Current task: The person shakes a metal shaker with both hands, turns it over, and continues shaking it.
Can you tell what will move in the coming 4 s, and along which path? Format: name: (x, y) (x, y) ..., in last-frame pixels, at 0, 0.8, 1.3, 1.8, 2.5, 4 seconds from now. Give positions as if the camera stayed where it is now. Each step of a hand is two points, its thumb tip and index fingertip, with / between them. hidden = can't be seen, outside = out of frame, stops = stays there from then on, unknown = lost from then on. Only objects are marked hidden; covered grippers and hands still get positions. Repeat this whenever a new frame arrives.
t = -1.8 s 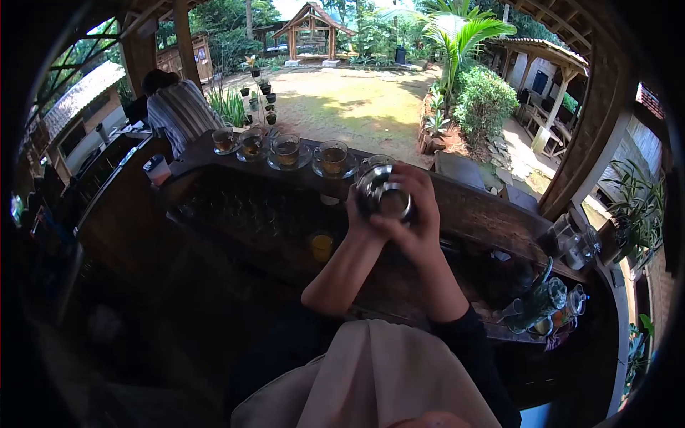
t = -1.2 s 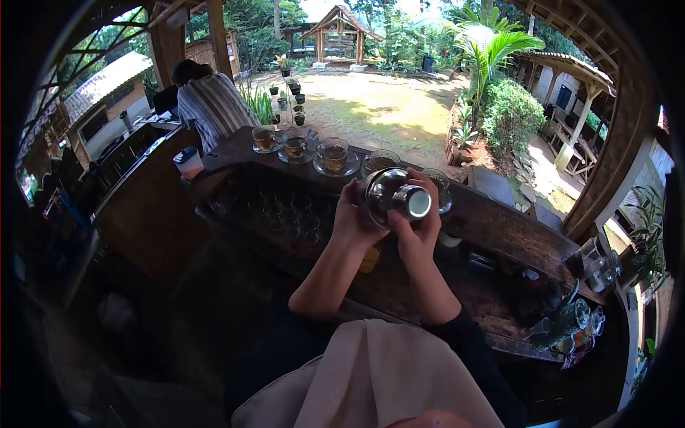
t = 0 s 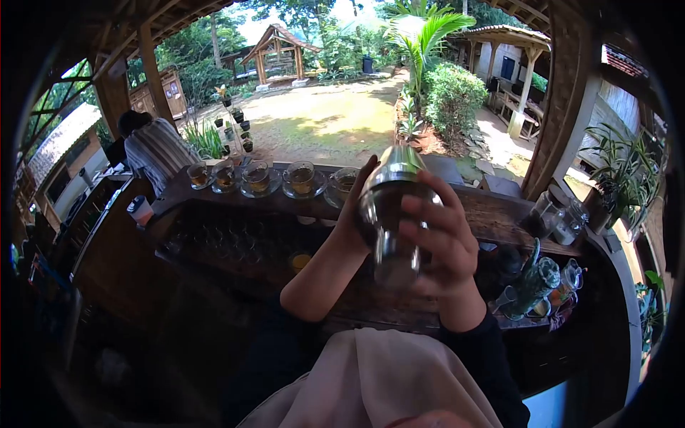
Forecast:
stainless steel cocktail shaker: (396, 212) (612, 252) (637, 267) (636, 264) (624, 211) (440, 201)
left hand: (364, 167)/(405, 167) (594, 190)/(602, 186) (629, 196)/(641, 218) (626, 192)/(633, 197) (604, 191)/(610, 194) (410, 190)/(437, 190)
right hand: (386, 258)/(404, 228) (604, 286)/(629, 290) (621, 293)/(643, 304) (625, 301)/(647, 300) (633, 235)/(645, 217) (436, 225)/(450, 191)

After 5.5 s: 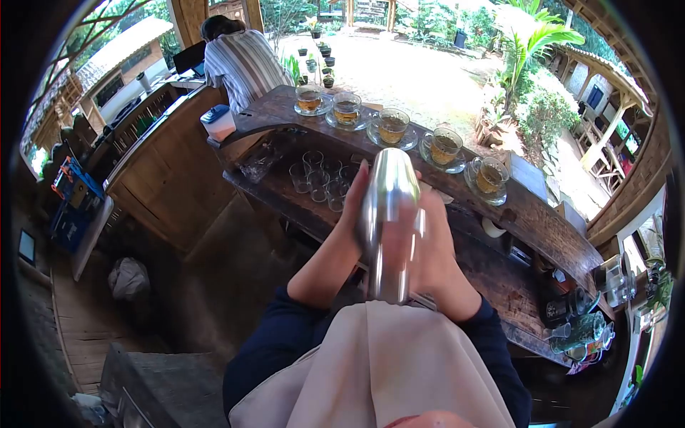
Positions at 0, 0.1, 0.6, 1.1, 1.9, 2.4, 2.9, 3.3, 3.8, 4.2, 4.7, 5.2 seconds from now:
stainless steel cocktail shaker: (392, 219) (393, 180) (398, 184) (412, 171) (537, 270) (619, 283) (647, 310) (660, 290) hidden hidden hidden hidden
left hand: (362, 163)/(408, 170) (366, 178)/(389, 178) (372, 177)/(400, 173) (393, 166)/(417, 167) (488, 185)/(540, 170) (624, 216)/(634, 226) (654, 237)/(661, 258) (654, 256)/(653, 269) (649, 283)/(646, 295) unknown
right hand: (380, 256)/(379, 240) (388, 190)/(404, 162) (387, 190)/(403, 163) (410, 182)/(422, 153) (538, 320)/(545, 321) (614, 308)/(630, 311) unknown

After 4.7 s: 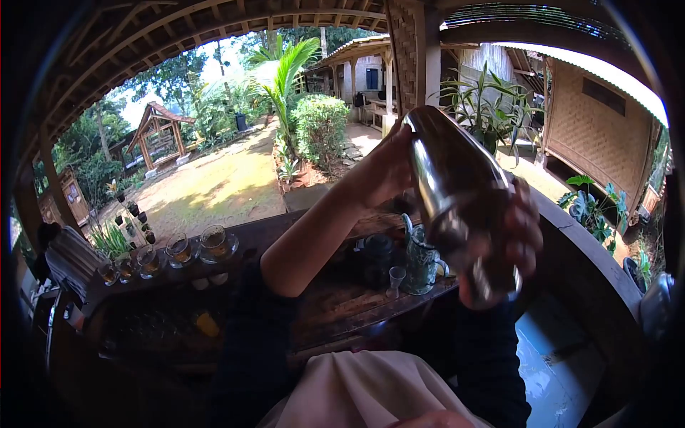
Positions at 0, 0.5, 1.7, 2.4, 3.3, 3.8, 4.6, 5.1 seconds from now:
stainless steel cocktail shaker: (460, 198) (449, 181) (448, 137) (444, 245) (422, 189) (430, 202) (379, 227) (365, 242)
left hand: (408, 125)/(432, 125) (395, 124)/(426, 127) (408, 139)/(433, 152) (390, 152)/(434, 148) (403, 147)/(431, 143) (405, 178)/(423, 173) (334, 180)/(384, 172) (326, 182)/(374, 170)
right hand: (481, 260)/(505, 244) (456, 215)/(493, 193) (455, 145)/(473, 113) (423, 286)/(462, 283) (409, 205)/(431, 178) (420, 218)/(448, 193) (355, 266)/(409, 212) (342, 294)/(389, 229)

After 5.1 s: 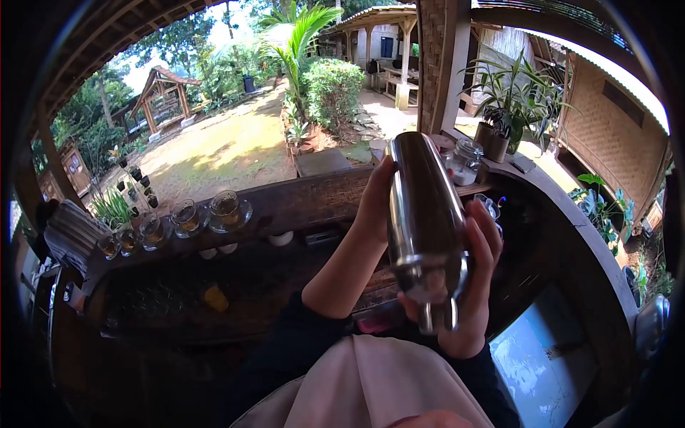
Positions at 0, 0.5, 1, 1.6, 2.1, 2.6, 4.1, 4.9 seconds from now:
stainless steel cocktail shaker: (425, 227) (445, 239) (464, 253) (422, 247) (297, 260) (183, 291) (169, 299) (180, 249)
left hand: (379, 153)/(430, 146) (381, 164)/(444, 142) (393, 180)/(461, 154) (366, 181)/(420, 157) (246, 203)/(302, 172) (154, 247)/(181, 210) (125, 268)/(153, 230) (162, 252)/(180, 233)
right hand: (400, 285)/(465, 220) (428, 290)/(481, 255) (455, 300)/(501, 268) (409, 286)/(451, 277) (292, 297)/(309, 297) (195, 330)/(184, 338) (205, 353)/(200, 353) (177, 275)/(171, 241)

